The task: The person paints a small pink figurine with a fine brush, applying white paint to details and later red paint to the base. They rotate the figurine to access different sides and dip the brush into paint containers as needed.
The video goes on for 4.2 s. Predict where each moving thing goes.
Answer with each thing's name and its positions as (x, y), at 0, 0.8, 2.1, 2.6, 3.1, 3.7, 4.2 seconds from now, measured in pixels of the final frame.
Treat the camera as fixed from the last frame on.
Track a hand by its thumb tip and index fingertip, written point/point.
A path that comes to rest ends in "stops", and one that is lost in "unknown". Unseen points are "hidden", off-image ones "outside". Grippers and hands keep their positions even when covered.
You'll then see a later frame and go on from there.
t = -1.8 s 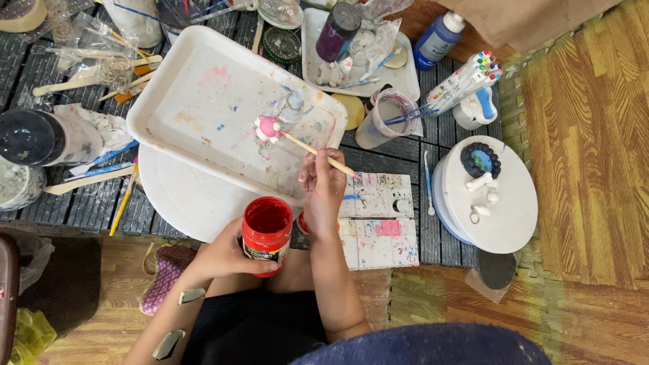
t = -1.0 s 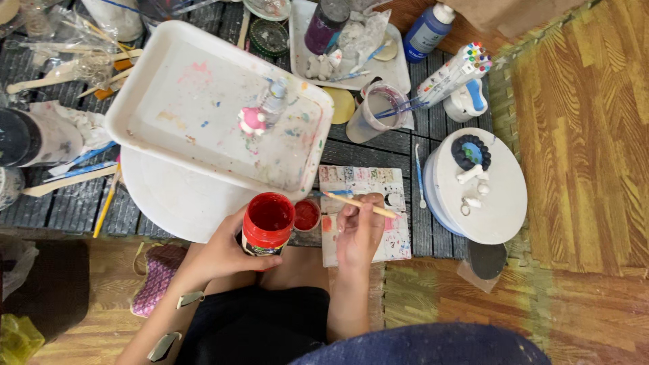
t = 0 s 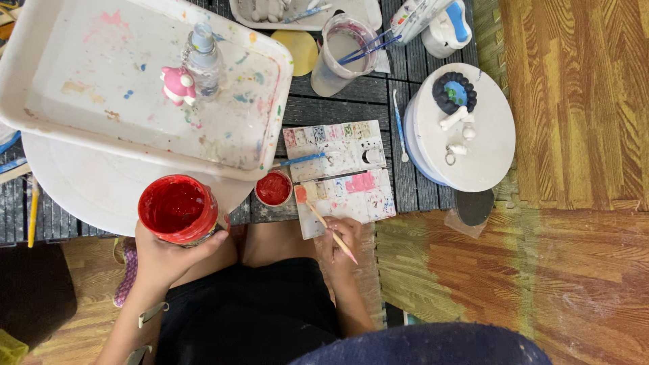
red paint jar: (180, 210) (184, 205) (200, 208) (206, 210) (208, 207) (213, 204) (192, 203)
pointed wooden stick tool: (331, 231) (327, 233) (283, 233) (242, 229) (238, 219) (314, 196) (343, 211)
left hand: (223, 237)/(195, 195) (225, 232)/(204, 198) (215, 217)/(177, 180) (219, 217)/(186, 180) (219, 215)/(191, 177) (217, 214)/(194, 173) (216, 201)/(175, 170)
right hand: (327, 227)/(331, 223) (321, 229)/(321, 227) (267, 224)/(275, 221) (217, 222)/(224, 217) (218, 217)/(226, 208) (321, 191)/(320, 193) (336, 209)/(341, 207)

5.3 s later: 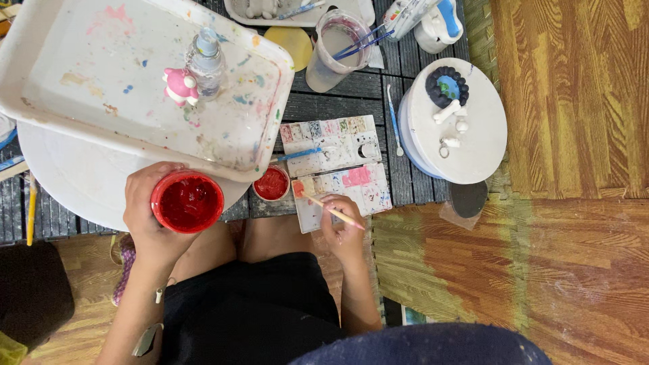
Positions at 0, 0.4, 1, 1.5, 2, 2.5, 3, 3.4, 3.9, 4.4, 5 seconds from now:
red paint jar: (188, 201) (186, 202) (184, 203) (183, 202) (182, 203) (182, 202) (180, 202) (181, 201) (178, 202) (179, 201) (172, 195)
left hand: (216, 203)/(172, 171) (215, 203)/(172, 172) (214, 203)/(171, 172) (216, 205)/(175, 173) (214, 206)/(169, 173) (215, 204)/(169, 171) (212, 204)/(166, 171) (212, 204)/(166, 171) (212, 203)/(166, 170) (212, 202)/(168, 171) (212, 198)/(161, 165)
right hand: (323, 211)/(327, 207) (321, 208)/(323, 207) (320, 206)/(322, 204) (320, 207)/(321, 204) stops

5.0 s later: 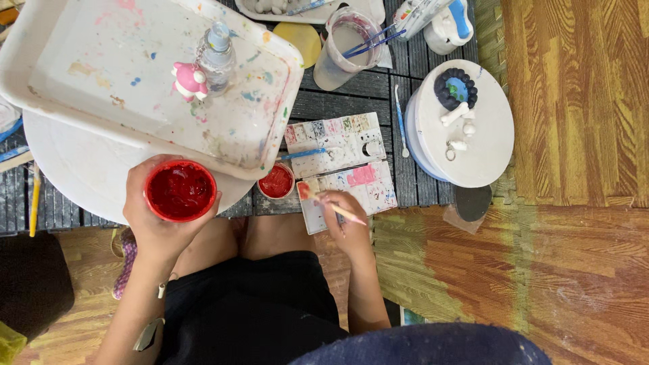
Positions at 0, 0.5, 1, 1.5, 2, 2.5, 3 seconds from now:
red paint jar: (180, 191) (176, 184) (186, 210) (186, 210) (186, 210) (186, 210) (200, 201)
pointed wooden stick tool: (338, 209) (337, 204) (363, 200) (387, 215) (373, 222) (308, 225) (269, 178)
white jar lid with red paint inside: (276, 180) (276, 180) (276, 180) (281, 190) (296, 247) (259, 249) (220, 200)
left hand: (218, 194)/(169, 161) (224, 191)/(166, 155) (269, 222)/(273, 201) (292, 200)/(281, 171) (306, 258)/(288, 218) (264, 270)/(206, 254) (238, 214)/(185, 167)
right hand: (326, 202)/(325, 199) (328, 197)/(326, 194) (355, 196)/(350, 191) (397, 212)/(382, 213) (359, 209)/(356, 201) (261, 258)/(295, 221) (219, 214)/(260, 184)

